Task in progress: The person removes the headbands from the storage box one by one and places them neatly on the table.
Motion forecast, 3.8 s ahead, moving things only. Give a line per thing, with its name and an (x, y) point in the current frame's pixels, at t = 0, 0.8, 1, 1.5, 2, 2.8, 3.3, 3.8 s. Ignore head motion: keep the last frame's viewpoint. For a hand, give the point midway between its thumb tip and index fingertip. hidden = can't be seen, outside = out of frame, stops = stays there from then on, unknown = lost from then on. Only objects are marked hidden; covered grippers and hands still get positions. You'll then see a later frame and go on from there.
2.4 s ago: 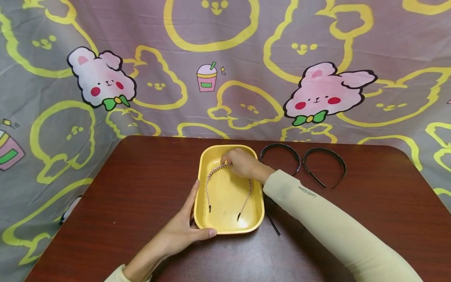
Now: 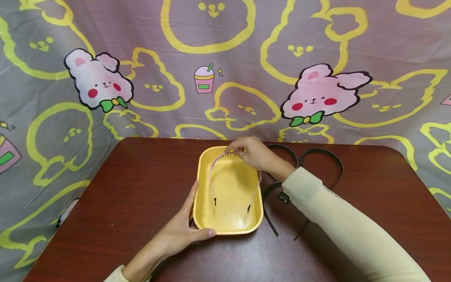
pink beaded headband: (231, 154) (255, 152) (267, 153) (289, 161) (310, 171) (328, 186) (331, 190) (332, 192)
right hand: (231, 153) (255, 152) (265, 154) (286, 161) (306, 172) (323, 186) (327, 190) (328, 192)

